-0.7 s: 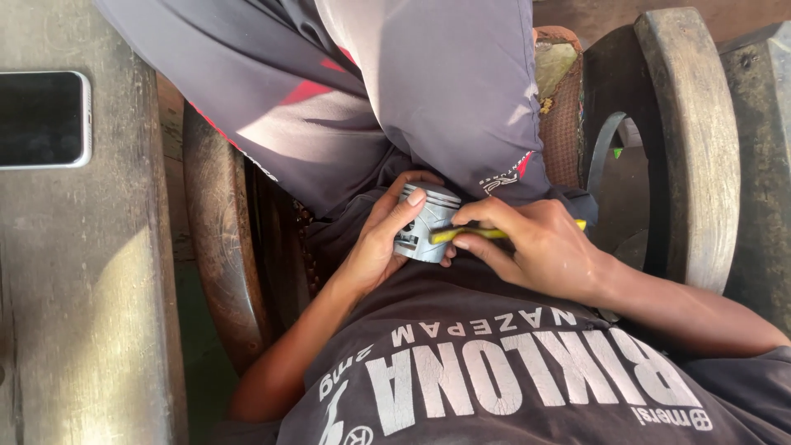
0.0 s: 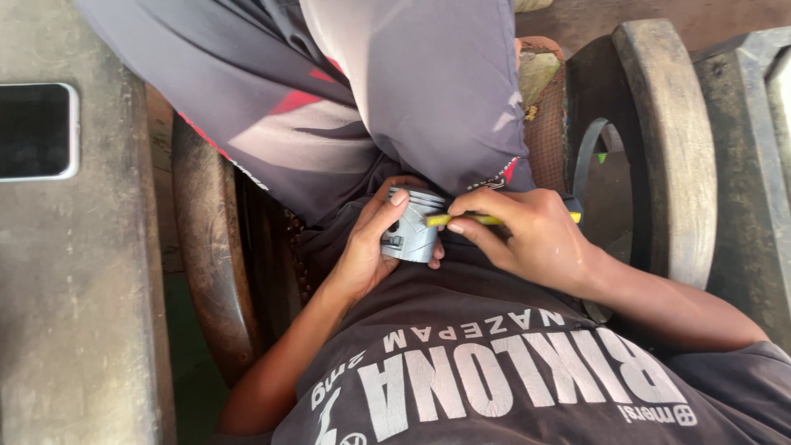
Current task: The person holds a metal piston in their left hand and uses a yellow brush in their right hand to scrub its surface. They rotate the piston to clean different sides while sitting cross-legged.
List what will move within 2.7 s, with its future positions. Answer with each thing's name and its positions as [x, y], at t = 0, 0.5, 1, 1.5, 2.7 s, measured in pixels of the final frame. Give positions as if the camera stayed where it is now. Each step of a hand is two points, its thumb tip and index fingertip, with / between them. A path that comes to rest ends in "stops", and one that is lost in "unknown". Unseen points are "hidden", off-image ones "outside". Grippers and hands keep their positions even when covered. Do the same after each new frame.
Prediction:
yellow brush: [492, 220] [488, 231] [481, 244] [487, 236] [490, 237]
right hand: [451, 236]/[442, 230] [448, 245]/[438, 237] [441, 249]/[431, 243] [446, 242]/[439, 235] [443, 250]/[440, 241]

